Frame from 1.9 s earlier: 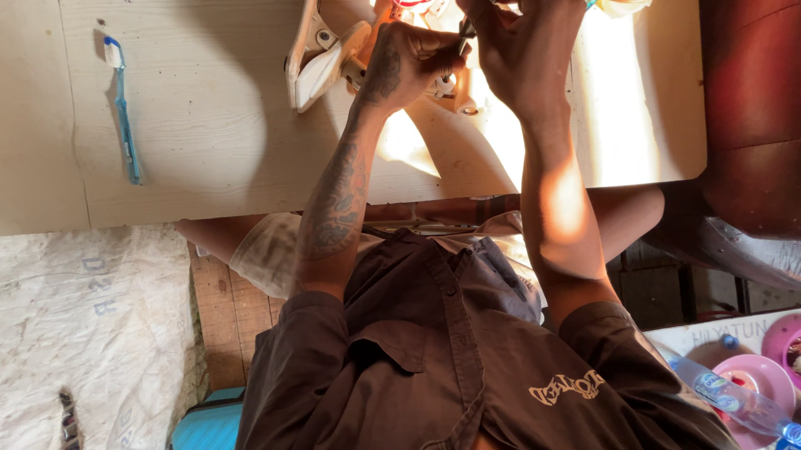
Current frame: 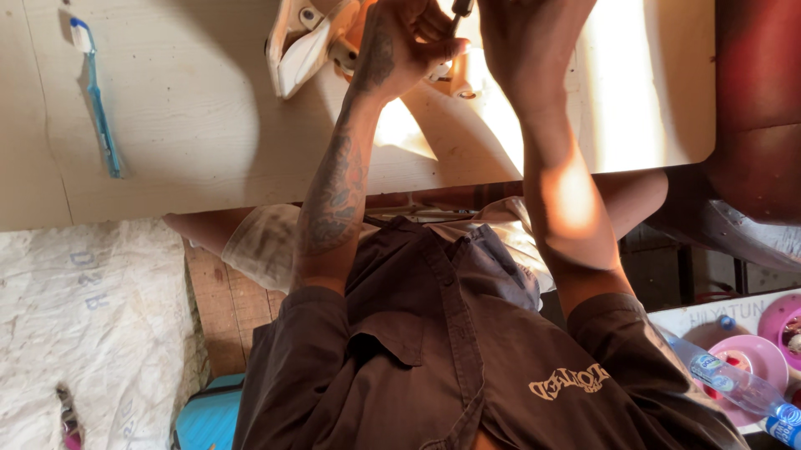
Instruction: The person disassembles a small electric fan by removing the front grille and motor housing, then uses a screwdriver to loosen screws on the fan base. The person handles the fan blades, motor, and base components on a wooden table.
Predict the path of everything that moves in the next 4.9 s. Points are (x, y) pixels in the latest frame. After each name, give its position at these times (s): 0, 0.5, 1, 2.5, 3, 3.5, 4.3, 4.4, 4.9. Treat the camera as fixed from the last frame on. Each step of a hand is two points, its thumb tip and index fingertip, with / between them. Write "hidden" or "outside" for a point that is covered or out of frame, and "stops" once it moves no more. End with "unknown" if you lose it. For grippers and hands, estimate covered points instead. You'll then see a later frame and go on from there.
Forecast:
black screwdriver: hidden (460, 11) (464, 15) hidden (460, 18) (457, 13) (461, 8) (451, 15) outside
left hand: (466, 42)/(448, 31) (453, 39)/(461, 32) (460, 43)/(456, 32) (463, 42)/(446, 43) (461, 44)/(449, 35) (459, 43)/(458, 34) (464, 51)/(454, 35) (461, 54)/(457, 44) (466, 48)/(464, 45)

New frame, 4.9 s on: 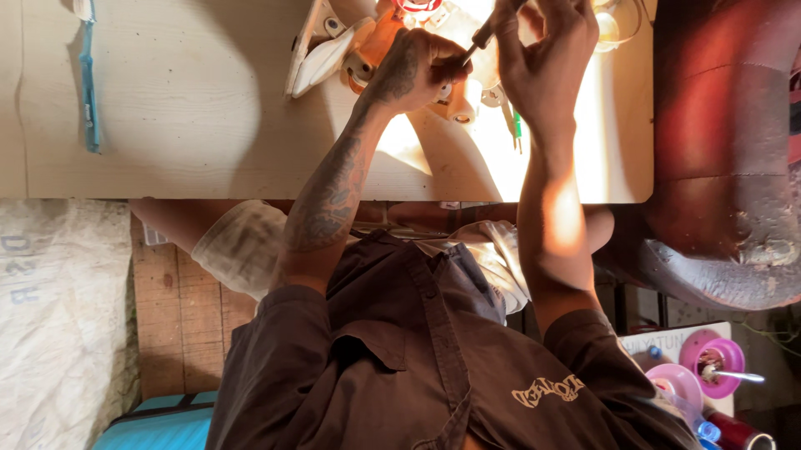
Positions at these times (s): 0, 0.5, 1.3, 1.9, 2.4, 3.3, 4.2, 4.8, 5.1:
left hand: (466, 74)/(465, 71) (467, 80)/(456, 65) (466, 73)/(464, 59) (468, 71)/(457, 60) (463, 66)/(469, 56) (465, 69)/(456, 59) (467, 70)/(460, 60) (454, 59)/(462, 49) (461, 61)/(461, 54)
right hand: outside/(506, 7) (483, 2)/(492, 5) outside/(509, 7) outside (499, 7)/(504, 11) outside outside outside/(504, 2) outside/(507, 22)

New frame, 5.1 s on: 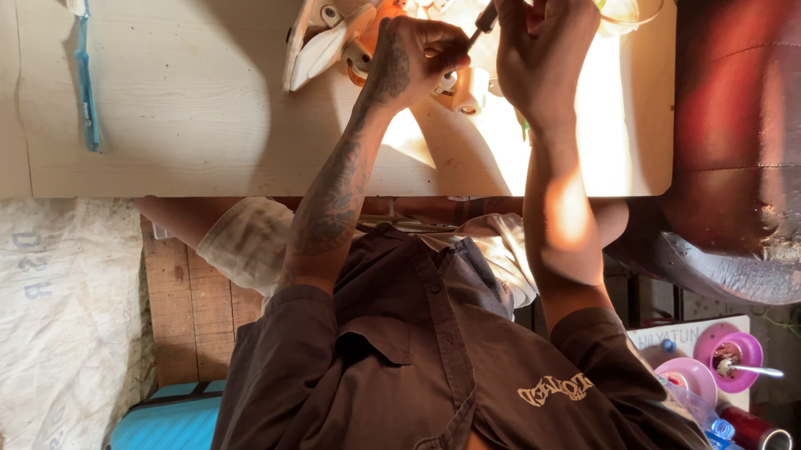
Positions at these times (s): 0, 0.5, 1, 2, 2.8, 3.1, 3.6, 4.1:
cream plastic fan base with clip: (360, 58) (358, 54) (359, 58) (357, 60) (363, 50) (363, 45) (363, 39) (362, 25)
black screwdriver: (489, 16) (492, 17) (491, 17) (483, 22) (493, 26) (524, 8) (566, 85) (515, 103)
left hand: (468, 52)/(468, 44) (466, 60)/(472, 51) (471, 61)/(469, 48) (465, 63)/(463, 53) (424, 79)/(427, 64) (424, 66)/(423, 39) (432, 57)/(434, 32) (432, 37)/outside
right hand: outside/(516, 9) outside/(515, 12) outside/(521, 8) outside outside outside outside (497, 7)/(487, 13)

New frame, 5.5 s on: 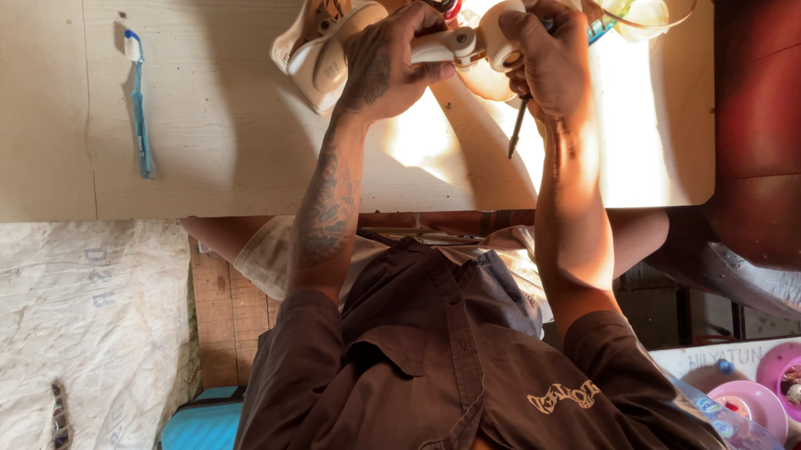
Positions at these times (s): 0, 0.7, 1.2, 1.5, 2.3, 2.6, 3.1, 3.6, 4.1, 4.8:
cream plastic fan base with clip: (373, 48) (383, 37) (392, 35) (391, 39) (383, 52) (382, 48) (366, 57) (377, 61) stops
black screwdriver: (526, 98) (516, 105) (510, 116) (501, 119) (496, 131) (495, 132) (507, 125) (526, 150) (523, 153) (551, 129)
left hand: (461, 71)/(444, 24) (459, 49)/(458, 7) (473, 38)/(480, 17) (474, 31)/(477, 21) (460, 79)/(450, 53) (458, 74)/(469, 26) (451, 54)/(454, 24) (443, 106)/(455, 49) (458, 84)/(464, 39) (459, 95)/(455, 68)
right hand: (508, 16)/(507, 27) (502, 50)/(500, 26) (494, 42)/(499, 52) (483, 56)/(495, 52) (467, 79)/(476, 66) (481, 60)/(490, 57) (472, 63)/(482, 30) (478, 53)/(484, 87) (477, 68)/(479, 76) (583, 57)/(590, 55)

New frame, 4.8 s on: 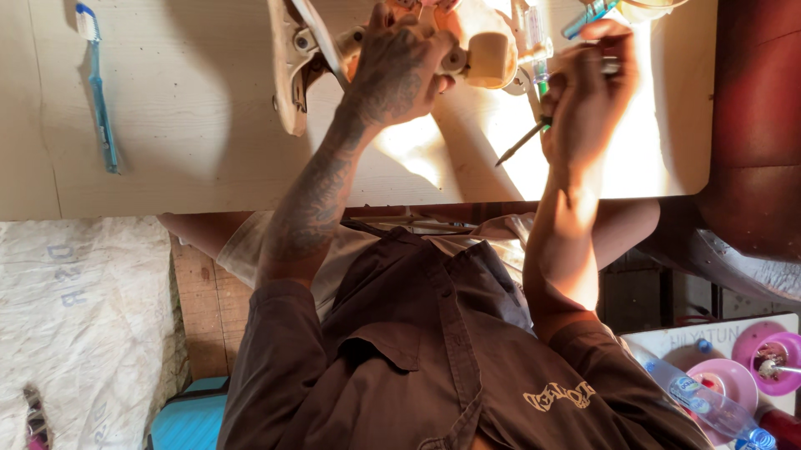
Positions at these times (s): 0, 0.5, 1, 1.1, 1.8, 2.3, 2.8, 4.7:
cream plastic fan base with clip: (368, 48) (371, 55) (369, 55) (369, 55) (369, 47) (362, 27) (353, 20) (349, 29)
black screwdriver: (548, 120) (515, 56) (490, 51) (486, 52) (498, 52) (629, 47) (468, 117) (479, 108)
left hand: (451, 82)/(447, 52) (445, 86)/(448, 59) (449, 88)/(449, 58) (448, 89)/(449, 57) (452, 80)/(446, 64) (449, 47)/outside (436, 42)/outside (423, 30)/outside
right hand: (584, 43)/(592, 40) outside/(568, 24) outside/(516, 29) outside/(508, 25) (482, 2)/(487, 54) outside/(633, 22) (453, 40)/(442, 49) (460, 33)/(471, 5)

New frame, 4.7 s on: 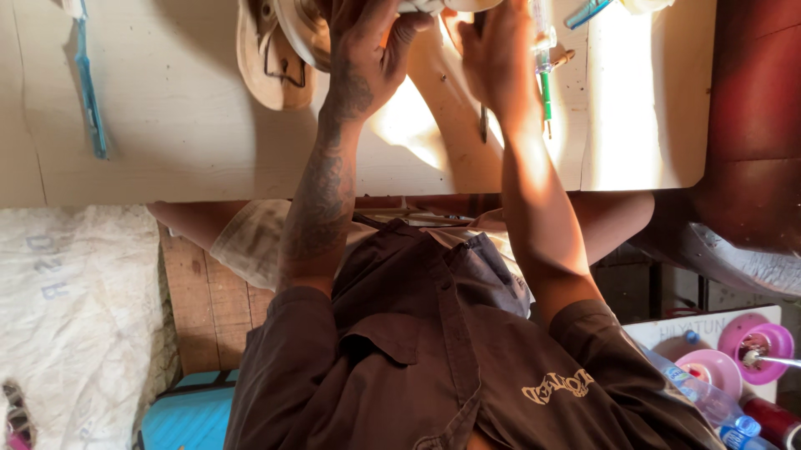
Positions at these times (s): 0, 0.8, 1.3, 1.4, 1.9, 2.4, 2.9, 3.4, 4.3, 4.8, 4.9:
cream plastic fan base with clip: (350, 18) (372, 27) (388, 30) (386, 32) (384, 30) (375, 27) (374, 30) (378, 24) (367, 2) (356, 6) (351, 2)
black screwdriver: (483, 103) (475, 68) hidden hidden hidden hidden hidden hidden hidden hidden hidden
clear-handled screwdriver with green shaft: (543, 60) (561, 62) (581, 13) (570, 9) (546, 31) (506, 42) (488, 30) (517, 3) (492, 44) (479, 50) (486, 45)
left hand: (429, 21)/outside (460, 55)/(457, 10) (456, 59)/(465, 42) (458, 67)/(467, 42) (461, 66)/(465, 41) (454, 76)/(461, 35) (448, 67)/(455, 33) (458, 58)/(459, 15) (441, 24)/outside (441, 27)/outside (431, 14)/outside
right hand: (464, 24)/outside (562, 84)/(566, 75) (566, 22)/outside (544, 20)/outside (498, 55)/(513, 22) (479, 50)/(479, 40) (456, 36)/(472, 27) (485, 2)/outside (478, 25)/(463, 26) (465, 27)/(454, 37) (506, 14)/(478, 30)

